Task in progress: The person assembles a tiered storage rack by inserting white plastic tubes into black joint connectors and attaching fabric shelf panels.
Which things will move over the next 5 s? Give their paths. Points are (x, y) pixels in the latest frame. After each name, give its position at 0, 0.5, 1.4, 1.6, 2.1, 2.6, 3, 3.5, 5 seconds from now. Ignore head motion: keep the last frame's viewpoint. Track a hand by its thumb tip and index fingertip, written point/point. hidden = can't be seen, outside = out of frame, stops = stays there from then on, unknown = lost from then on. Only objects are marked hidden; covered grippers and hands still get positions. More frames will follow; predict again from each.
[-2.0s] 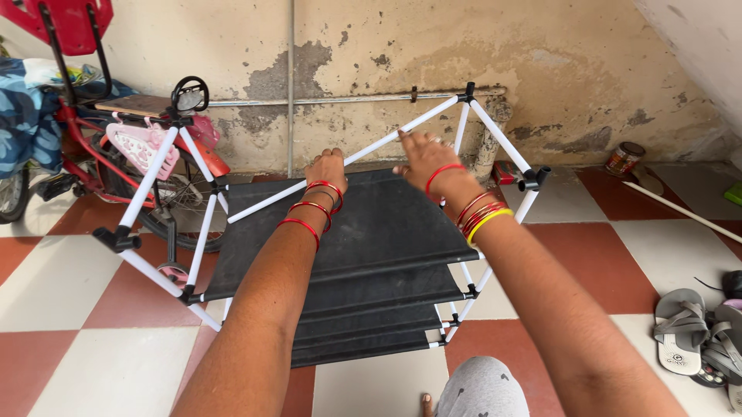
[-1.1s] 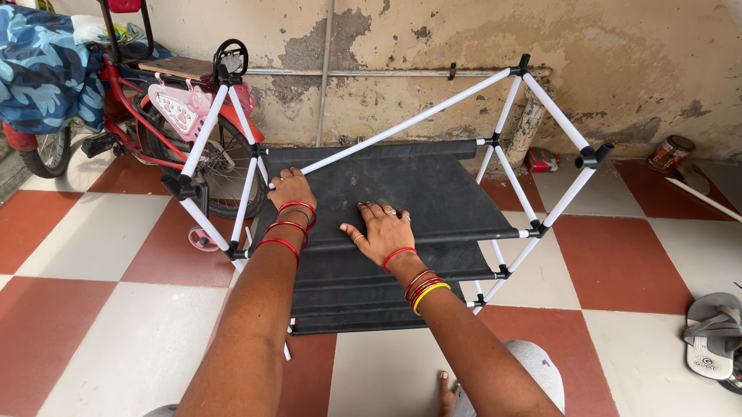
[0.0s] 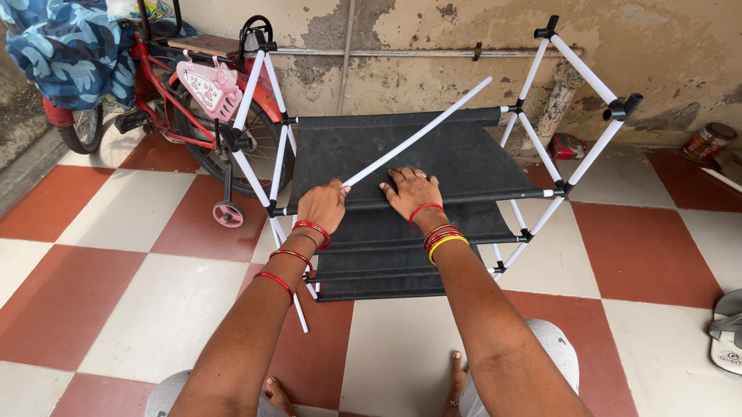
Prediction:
long white plastic tube: (415, 136) (405, 101) (205, 121) (181, 146) (209, 195) (246, 238) (254, 265) (263, 268) (264, 252)
left hand: (345, 186)/(339, 192) (351, 196)/(349, 208) (247, 220)/(265, 226) (234, 243)/(253, 246) (266, 281)/(282, 287) (284, 307)/(299, 310) (285, 322)/(303, 325) (292, 330)/(307, 332) (297, 320)/(306, 316)
right hand: (382, 183)/(392, 172) (373, 186)/(373, 173) (255, 226)/(248, 210) (243, 247)/(236, 233) (274, 284)/(266, 274) (298, 311)/(289, 298) (300, 333)/(296, 320) (306, 352)/(304, 336) (310, 326)/(309, 311)

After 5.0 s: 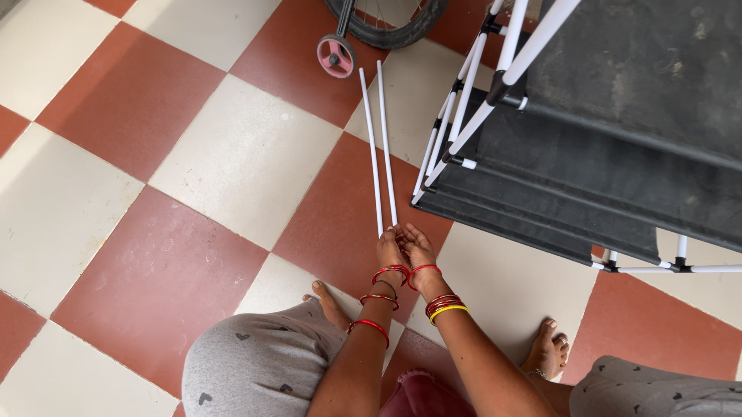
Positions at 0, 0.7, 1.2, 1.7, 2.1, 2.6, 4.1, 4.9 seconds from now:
left hand: (389, 228)/(399, 226) (417, 197)/(427, 184) (458, 154)/(468, 136) (522, 43)/outside (520, 44)/outside (485, 32)/(520, 40) outside outside
right hand: (406, 244)/(406, 224) (440, 218)/(437, 186) (481, 184)/(482, 142) (532, 116)/(553, 54) (586, 31)/outside outside outside outside

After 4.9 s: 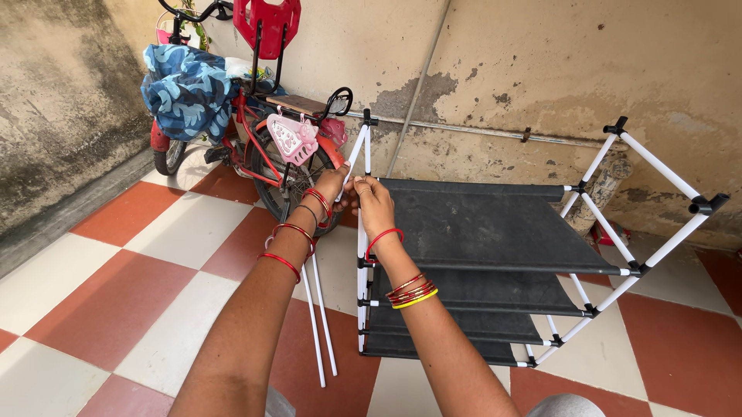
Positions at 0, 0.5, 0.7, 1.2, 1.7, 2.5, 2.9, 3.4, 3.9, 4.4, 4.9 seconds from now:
left hand: (345, 164)/(350, 184) (333, 193)/(323, 196) (335, 195)/(323, 196) (337, 188)/(329, 197) (315, 182)/(319, 201) (335, 188)/(331, 204) (316, 184)/(320, 202) (338, 193)/(321, 194) (317, 183)/(321, 203) (335, 190)/(327, 201) (316, 184)/(325, 209)

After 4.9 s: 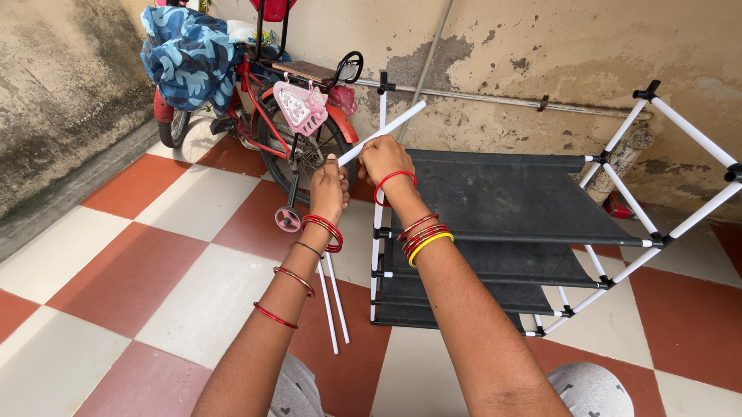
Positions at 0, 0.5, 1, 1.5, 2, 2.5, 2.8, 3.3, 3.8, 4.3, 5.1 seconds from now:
short white plastic tube: (379, 134) (351, 123) (321, 168) (322, 233) (331, 266) (336, 298) (338, 312) (341, 324) stops
left hand: (330, 154)/(340, 180) (327, 181)/(343, 200) (319, 237)/(339, 247) (326, 288)/(344, 288) (334, 304)/(348, 305) (335, 325)/(349, 325) (340, 337)/(350, 339) (345, 349)/(354, 352) (351, 357)/(358, 353) (349, 357)/(357, 357) (367, 319)/(372, 314)
right hand: (368, 154)/(361, 163) (369, 145)/(367, 144) (343, 234)/(347, 219) (343, 285)/(335, 280) (347, 302)/(341, 301) (347, 320)/(342, 322) (350, 332)/(346, 334) (353, 351)/(352, 349) (360, 365)/(359, 353) (365, 364)/(360, 352) (380, 336)/(370, 318)

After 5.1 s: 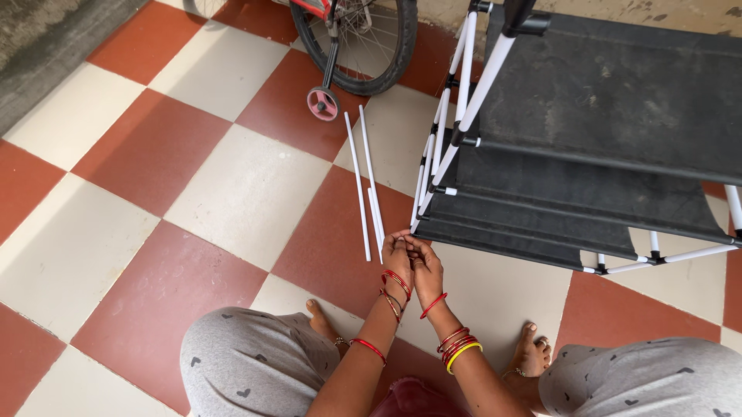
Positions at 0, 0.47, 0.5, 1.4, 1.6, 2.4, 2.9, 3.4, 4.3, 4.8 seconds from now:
black plastic joint connector: (503, 27) (503, 27) (503, 27) (503, 27) (503, 27) (476, 34) (471, 50) (466, 59) (468, 47) (474, 41)
left hand: (403, 239)/(409, 233) (431, 214)/(432, 198) (432, 212)/(432, 195) (494, 87)/(482, 86) (485, 84)/(464, 106) (478, 86)/(463, 98) (475, 86)/(462, 99) (477, 83)/(466, 97) (478, 85)/(471, 95) (474, 89)/(462, 106)
right hand: (416, 260)/(407, 239) (449, 242)/(436, 209) (452, 241)/(439, 207) (503, 159)/(498, 129) (504, 128)/(501, 104) (459, 32)/(480, 19) (485, 31)/outside (450, 38)/(486, 26) (454, 41)/outside (468, 26)/outside

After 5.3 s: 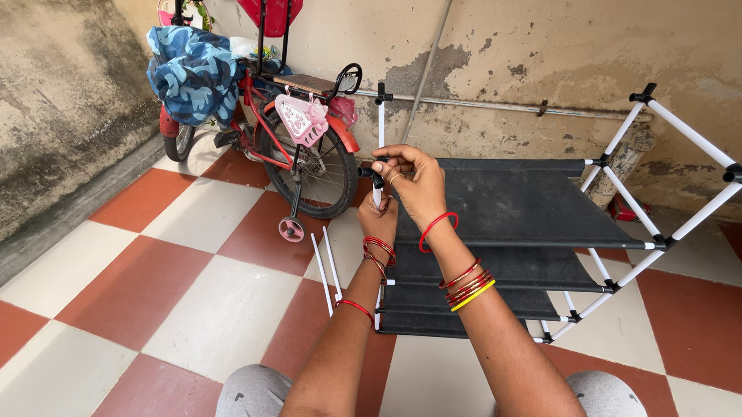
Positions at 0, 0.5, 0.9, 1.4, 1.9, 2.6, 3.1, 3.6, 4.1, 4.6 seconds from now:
black plastic joint connector: (374, 175) (363, 212) (358, 250) (360, 288) (348, 318) (348, 352) (346, 356) (336, 365) (344, 353) (352, 362)
left hand: (394, 198)/(386, 208) (344, 225)/(348, 216) (338, 252)/(347, 242) (353, 285)/(353, 278) (341, 314)/(342, 313) (341, 349)/(340, 352) (341, 355)/(343, 358) (332, 364)/(329, 367) (341, 352)/(340, 353) (342, 366)/(342, 360)
right hand: (375, 167)/(377, 156) (375, 214)/(376, 201) (367, 253)/(368, 240) (368, 291)/(369, 280) (362, 319)/(360, 306) (357, 347)/(356, 345) (357, 348)/(355, 350) (358, 359)/(356, 360) stops

